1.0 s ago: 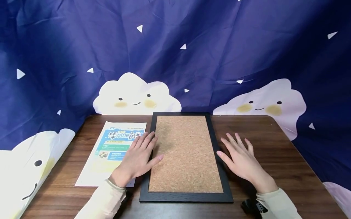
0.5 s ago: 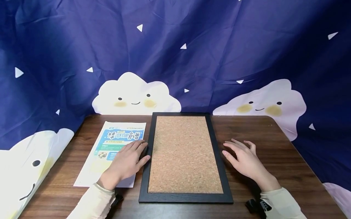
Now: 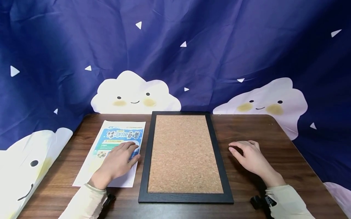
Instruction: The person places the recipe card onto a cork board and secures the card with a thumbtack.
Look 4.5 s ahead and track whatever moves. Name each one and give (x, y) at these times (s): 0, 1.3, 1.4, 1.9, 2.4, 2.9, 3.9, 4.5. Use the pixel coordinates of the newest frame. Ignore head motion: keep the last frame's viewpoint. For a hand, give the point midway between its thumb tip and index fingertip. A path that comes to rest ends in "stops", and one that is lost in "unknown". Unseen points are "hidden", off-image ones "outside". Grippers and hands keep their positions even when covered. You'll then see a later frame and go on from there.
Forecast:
colorful printed recipe card: (115, 151) (115, 151) (115, 151) (115, 153) (116, 152) (113, 151) (154, 146) (176, 146)
green thumbtack: hidden hidden hidden hidden hidden hidden (221, 135) (209, 130)
left hand: (143, 150) (105, 147) (102, 148) (103, 149) (100, 148) (92, 146) (136, 141) (157, 143)
right hand: (233, 147) (237, 142) (238, 142) (238, 143) (239, 143) (239, 144) (227, 136) (214, 131)

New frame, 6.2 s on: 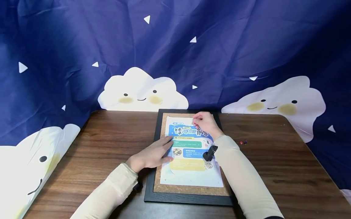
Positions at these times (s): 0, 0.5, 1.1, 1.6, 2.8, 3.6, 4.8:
green thumbtack: (193, 119) (189, 118) (177, 119) (169, 118) (169, 121) hidden (169, 121)
right hand: (197, 119) (194, 118) (181, 118) (173, 119) (173, 120) (174, 122) (200, 135)

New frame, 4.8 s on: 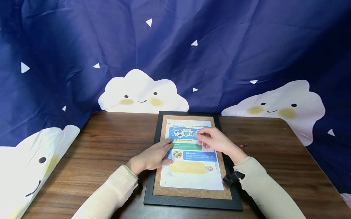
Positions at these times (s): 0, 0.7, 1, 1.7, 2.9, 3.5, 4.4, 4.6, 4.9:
red thumbtack: (241, 145) hidden hidden (241, 145) (233, 139) (228, 135) (217, 128) (215, 127) (213, 125)
right hand: (201, 137) (230, 142) (240, 143) (245, 145) (237, 140) (232, 135) (222, 129) (219, 127) (217, 126)

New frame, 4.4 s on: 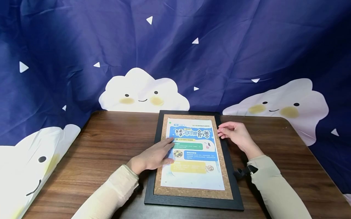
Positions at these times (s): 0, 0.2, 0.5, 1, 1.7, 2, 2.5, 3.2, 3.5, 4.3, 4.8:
red thumbtack: (218, 128) (216, 126) (214, 124) (210, 123) stops
right hand: (223, 128) (221, 127) (218, 125) (214, 123) (212, 123) (211, 123) (211, 123) (212, 124) (212, 125) (215, 124) (222, 129)

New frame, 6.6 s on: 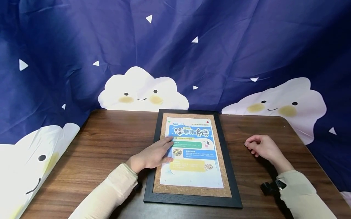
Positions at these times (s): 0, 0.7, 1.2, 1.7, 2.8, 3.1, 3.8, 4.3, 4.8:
blue thumbtack: (245, 143) (244, 143) (241, 145) (236, 146) (220, 148) (214, 150) (200, 156) (189, 161) (180, 169)
right hand: (249, 144) (249, 144) (245, 145) (240, 146) (223, 149) (217, 151) (204, 157) (193, 163) (184, 170)

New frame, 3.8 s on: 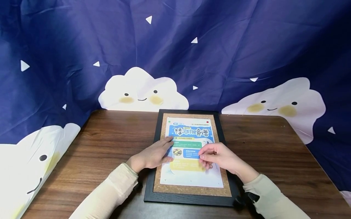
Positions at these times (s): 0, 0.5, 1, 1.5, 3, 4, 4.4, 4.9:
blue thumbtack: (200, 156) (189, 161) (180, 169) (171, 176) (165, 180) stops
right hand: (203, 157) (193, 163) (184, 170) (175, 177) (169, 180) (180, 174) (190, 170) (210, 157)

